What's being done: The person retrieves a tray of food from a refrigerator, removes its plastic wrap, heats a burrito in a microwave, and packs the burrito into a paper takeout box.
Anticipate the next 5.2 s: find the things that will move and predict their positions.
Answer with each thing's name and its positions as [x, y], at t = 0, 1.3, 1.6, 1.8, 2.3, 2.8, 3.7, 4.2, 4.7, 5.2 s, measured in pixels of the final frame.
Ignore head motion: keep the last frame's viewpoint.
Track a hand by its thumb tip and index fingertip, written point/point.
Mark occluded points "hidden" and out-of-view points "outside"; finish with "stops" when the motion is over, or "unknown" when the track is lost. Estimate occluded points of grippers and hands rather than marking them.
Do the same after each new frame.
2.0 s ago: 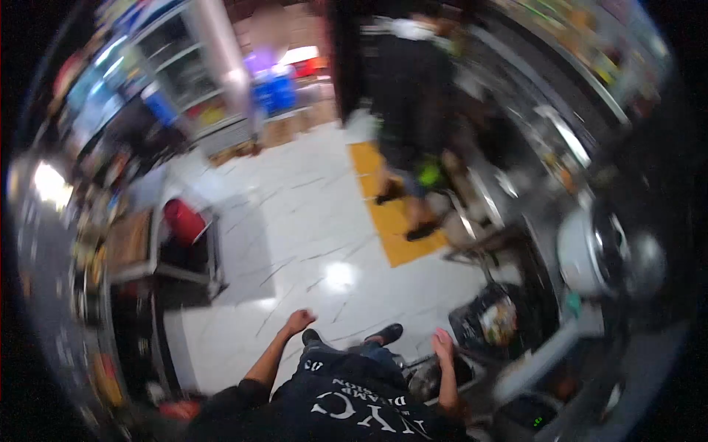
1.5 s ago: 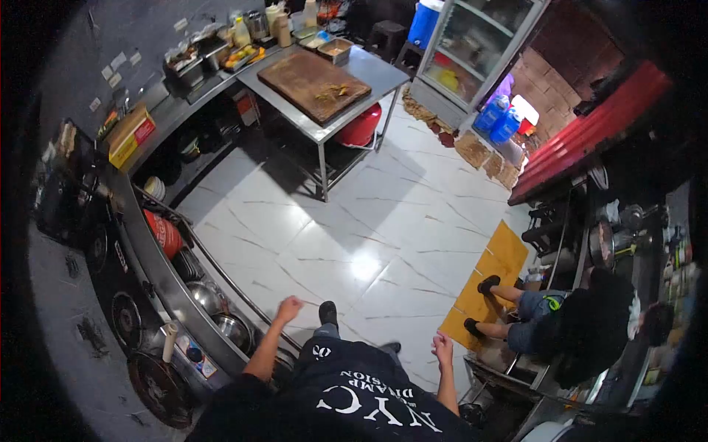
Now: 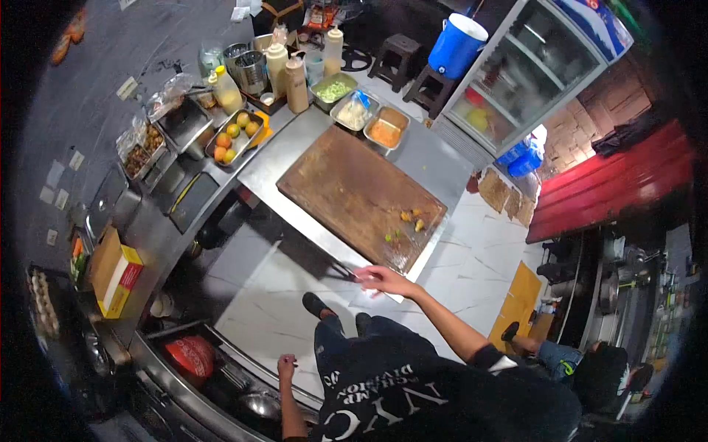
glass refrigerator door: [524, 75] [524, 75] [524, 75] [524, 75] [529, 66] [533, 64] [583, 164] [589, 179] [583, 177] [583, 174]
left hand: [292, 353]/[294, 355] [496, 175]/[493, 177] [493, 109]/[489, 107] [506, 64]/[503, 60] [498, 37]/[489, 35] [500, 39]/[493, 40] [468, 62]/[468, 63] [492, 76]/[491, 78] stops
right hand: [366, 286]/[357, 274] [537, 218]/[535, 215] [516, 276]/[514, 279] [522, 273]/[519, 274] [551, 188]/[551, 188] [532, 149]/[532, 152] [499, 131]/[503, 140] [518, 157]/[520, 162] [520, 165]/[520, 169] [520, 166]/[522, 171]

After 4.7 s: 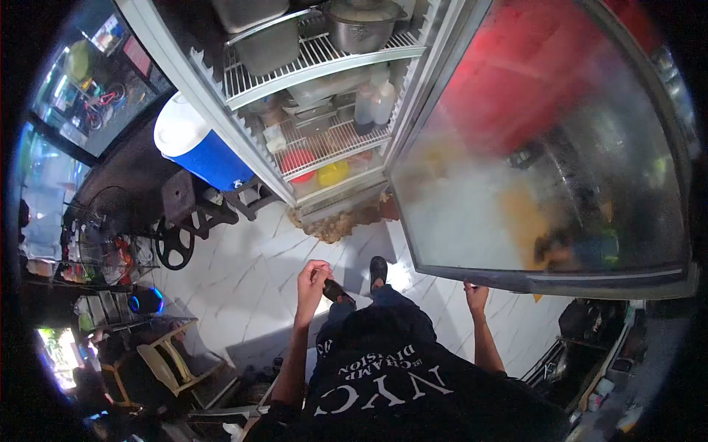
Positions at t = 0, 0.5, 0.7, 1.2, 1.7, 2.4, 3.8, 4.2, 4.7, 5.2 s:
glass refrigerator door: [537, 155] [536, 154] [533, 150] [527, 154] [529, 156] [528, 158] [518, 154] [537, 140] stops
left hand: [327, 269]/[329, 267] [327, 265]/[330, 264] [327, 264]/[329, 263] [329, 266]/[332, 263] [332, 266]/[334, 262] [333, 263]/[335, 259] [365, 240]/[366, 236] [290, 243]/[292, 241] [240, 240]/[244, 240] [252, 235]/[255, 235]
right hand: [466, 279]/[469, 278] [467, 278]/[473, 276] [468, 278]/[475, 274] [469, 278]/[476, 272] [470, 277]/[476, 272] [471, 275]/[477, 272] [491, 262]/[499, 257] [450, 282]/[465, 279] [373, 214]/[371, 212] [301, 7]/[292, 19]

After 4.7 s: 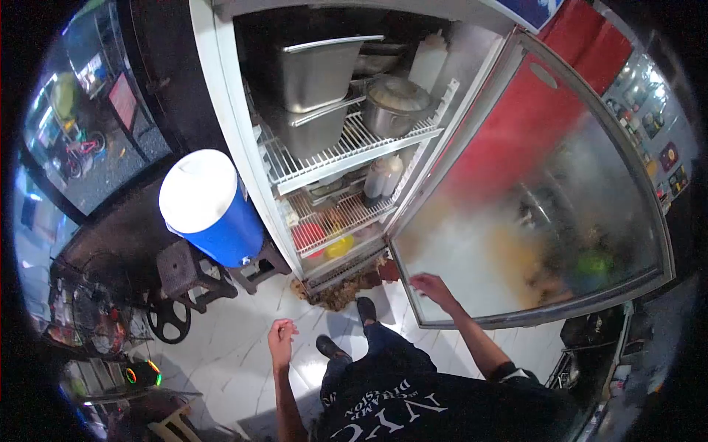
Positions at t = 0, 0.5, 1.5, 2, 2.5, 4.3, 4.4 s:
flat steel pan lid: [330, 42] [330, 42] [330, 42] [303, 43] [309, 25] hidden hidden
left hand: [289, 324]/[291, 324] [306, 319]/[307, 319] [332, 291]/[333, 292] [334, 295]/[334, 295] [323, 299]/[324, 299] unknown
right hand: [416, 283]/[412, 281] [360, 92]/[347, 102] [369, 80]/[372, 69] [347, 42]/[343, 34] [354, 22]/[354, 21] unknown

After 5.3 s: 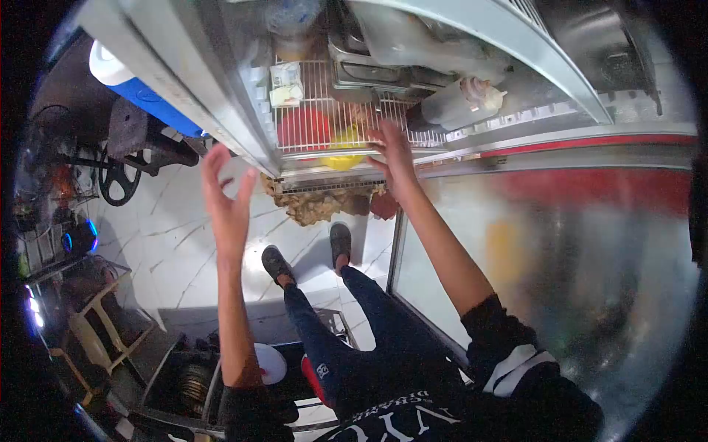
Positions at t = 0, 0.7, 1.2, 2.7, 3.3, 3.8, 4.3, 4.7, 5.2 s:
left hand: [247, 170]/[226, 153] [253, 140]/[225, 124] [255, 139]/[230, 126] [256, 144]/[228, 141] [256, 141]/[229, 128] [258, 140]/[232, 129] [254, 141]/[232, 130] [259, 143]/[231, 140] [259, 146]/[234, 131]
right hand: [387, 126]/[382, 125] [396, 105]/[393, 103] [464, 34]/[455, 30] [419, 194]/[425, 183] [431, 181]/[444, 167] [436, 99]/[467, 95] [274, 350]/[264, 346] outside [260, 423]/[231, 403]

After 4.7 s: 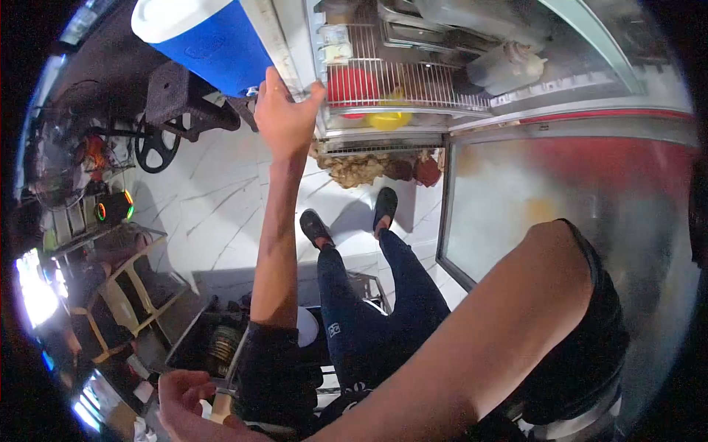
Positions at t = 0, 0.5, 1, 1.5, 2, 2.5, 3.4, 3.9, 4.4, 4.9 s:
left hand: [318, 83]/[290, 80] [317, 86]/[293, 72] [317, 83]/[290, 66] [316, 84]/[289, 68] [316, 85]/[287, 83] [310, 86]/[282, 73] [317, 85]/[288, 82] [314, 76]/[268, 49] [311, 41]/outside [309, 39]/outside
right hand: [246, 420]/[221, 405] [302, 353]/[273, 328] [486, 90]/[476, 76] [461, 123]/[452, 113] [436, 149]/[428, 141] [385, 146]/[398, 125] [390, 126]/[405, 105] [422, 160]/[442, 132] [506, 145]/[518, 120] [514, 10]/[506, 12]

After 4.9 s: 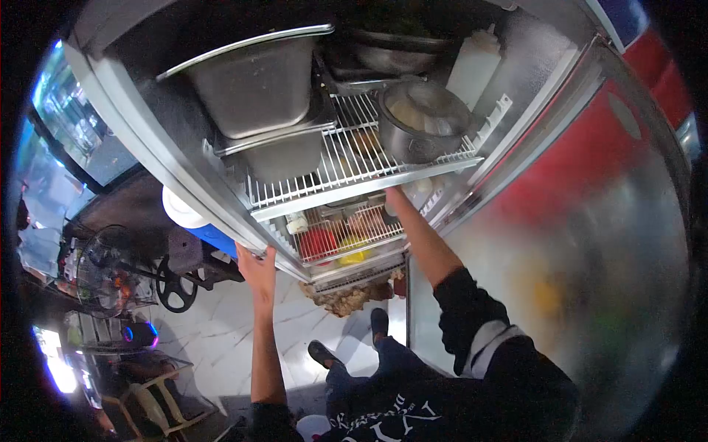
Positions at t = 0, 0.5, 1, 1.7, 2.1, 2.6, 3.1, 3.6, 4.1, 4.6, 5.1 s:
glass refrigerator door: [559, 249] [559, 249] [559, 249] [505, 318] [454, 305] [400, 316] [416, 327] stops
plastic-wrapped metal tray of food: [360, 141] [366, 146] [386, 275] outside outside outside outside stops
left hand: [269, 248]/[240, 230] [269, 248]/[243, 232] [285, 296]/[278, 283] [456, 439]/outside [428, 389]/[433, 387] [303, 343]/[320, 337] [308, 323]/[329, 305] [514, 369]/[518, 368] [526, 385]/[524, 384] outside outside
right hand: [380, 165]/[380, 165] [383, 146]/[385, 144] [387, 314]/[411, 305] outside outside outside outside outside outside outside outside

